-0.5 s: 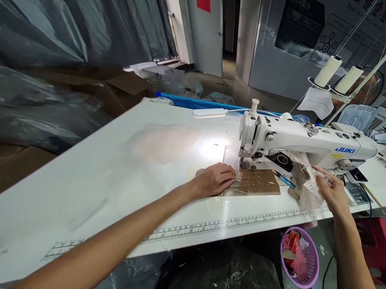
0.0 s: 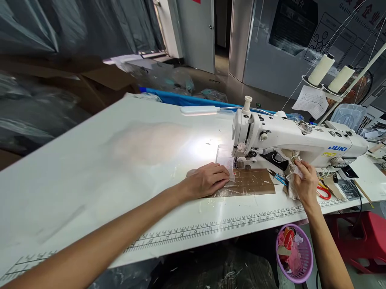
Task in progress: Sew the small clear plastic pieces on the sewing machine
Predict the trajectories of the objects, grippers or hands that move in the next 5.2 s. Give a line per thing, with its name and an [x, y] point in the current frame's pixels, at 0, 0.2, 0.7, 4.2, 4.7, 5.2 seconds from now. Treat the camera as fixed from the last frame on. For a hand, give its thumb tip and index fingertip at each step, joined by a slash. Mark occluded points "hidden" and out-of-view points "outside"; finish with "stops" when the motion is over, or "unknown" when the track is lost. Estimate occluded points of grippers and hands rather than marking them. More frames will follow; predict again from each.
white lace bundle with tan wrapper: [296, 175] [289, 167] [290, 170] [286, 166] stops
left hand: [229, 179]/[229, 180] [228, 178]/[229, 179] [228, 178]/[229, 180] [235, 124]/[233, 120] [225, 145]/[211, 148] [225, 146]/[229, 140]
right hand: [299, 171]/[294, 160] [282, 170]/[283, 157] [287, 172]/[297, 161] unknown

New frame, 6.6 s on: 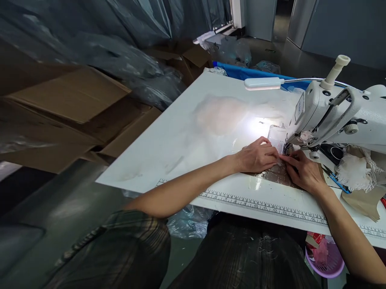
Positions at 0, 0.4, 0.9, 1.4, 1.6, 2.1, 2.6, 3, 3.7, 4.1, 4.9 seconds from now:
small translucent piece: [277, 161] [278, 163] [278, 165] [278, 165] [279, 164] [278, 161] [279, 160] [279, 161] [281, 153] stops
left hand: [276, 160]/[275, 165] [277, 162]/[277, 165] [278, 164]/[278, 167] [278, 164]/[275, 167] [278, 164]/[276, 167] [277, 166]/[276, 168] [277, 160]/[277, 158] [278, 162]/[279, 156] [279, 156]/[282, 152] stops
right hand: [287, 165]/[279, 156] [288, 165]/[279, 156] [289, 166]/[281, 159] [290, 166]/[281, 160] [291, 165]/[282, 159] [287, 173]/[278, 167] [288, 173]/[278, 167] [289, 172]/[279, 166] [288, 170]/[280, 161] stops

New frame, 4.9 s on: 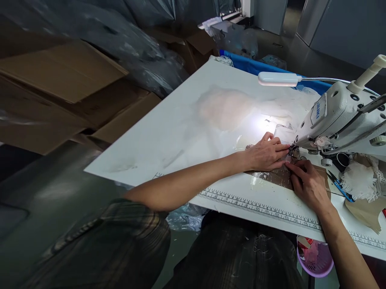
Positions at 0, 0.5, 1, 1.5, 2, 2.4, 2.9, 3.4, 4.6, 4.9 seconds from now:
small translucent piece: [286, 153] [286, 152] [286, 150] [285, 144] [285, 141] [284, 136] [286, 134] [285, 131] hidden hidden
left hand: [287, 160]/[287, 155] [284, 165]/[280, 168] [282, 168]/[278, 168] [279, 170]/[281, 165] [283, 168]/[283, 160] [284, 167]/[286, 154] [285, 163]/[289, 147] [288, 138]/[290, 135] [213, 118]/[218, 119] [211, 158]/[211, 160]
right hand: [294, 172]/[285, 164] [294, 172]/[285, 162] [293, 172]/[286, 162] [292, 168]/[288, 158] [293, 168]/[288, 158] [308, 152]/[302, 166] [305, 172]/[301, 167] [303, 174]/[299, 166] [302, 179]/[300, 168] [301, 180]/[300, 169]

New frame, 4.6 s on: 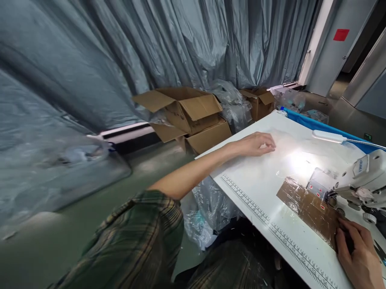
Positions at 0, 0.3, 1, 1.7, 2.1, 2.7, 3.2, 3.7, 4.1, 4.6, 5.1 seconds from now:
small translucent piece: hidden [259, 173] [304, 204] [310, 202] [315, 238] [327, 216] [310, 202] [308, 196] [307, 196] [314, 207] [316, 210]
left hand: [273, 150]/[274, 151] [260, 177]/[258, 178] [311, 247]/[307, 236] [311, 191]/[308, 192] [331, 235]/[328, 226] [322, 219]/[341, 205] [316, 190]/[307, 189] [321, 173]/[318, 175] [326, 172]/[327, 175] [320, 206]/[319, 198] [317, 209]/[314, 210]
right hand: [338, 230]/[337, 219] [338, 231]/[337, 219] [339, 228]/[336, 217] [340, 230]/[334, 218] [314, 241]/[309, 212] [313, 225]/[337, 201] [327, 219]/[320, 222] [326, 204]/[323, 207] [327, 206]/[325, 209] [327, 214]/[323, 212] [337, 214]/[327, 210]

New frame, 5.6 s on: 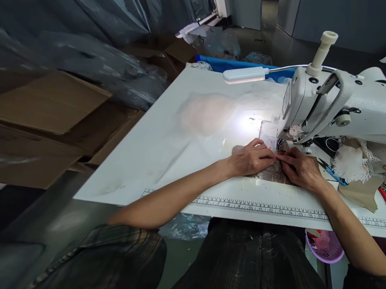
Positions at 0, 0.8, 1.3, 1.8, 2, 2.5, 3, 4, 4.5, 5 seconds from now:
small translucent piece: [271, 163] [270, 165] [270, 165] [270, 163] [269, 161] [272, 160] [273, 151] [272, 147] [273, 147] [272, 144]
left hand: [273, 159]/[271, 163] [268, 164]/[268, 167] [269, 163]/[268, 166] [270, 165]/[269, 166] [267, 154]/[268, 156] [271, 159]/[271, 154] [272, 155]/[276, 149] [272, 153]/[274, 147] [270, 164]/[273, 165] [270, 166]/[270, 165]
right hand: [283, 163]/[273, 155] [280, 164]/[271, 157] [282, 165]/[272, 158] [280, 169]/[270, 165] [280, 170]/[272, 165] [281, 169]/[272, 164] [281, 167]/[273, 158] stops

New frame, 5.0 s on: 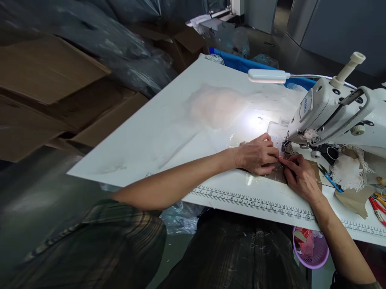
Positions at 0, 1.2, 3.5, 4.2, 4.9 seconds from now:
white lace bundle with tan wrapper: [350, 170] [350, 170] [315, 214] [303, 219] [292, 242]
small translucent piece: [278, 145] [278, 137] hidden hidden hidden
left hand: [274, 166]/[273, 165] [274, 164]/[275, 156] [306, 189]/[308, 187] [298, 199]/[301, 203] [266, 180]/[262, 158]

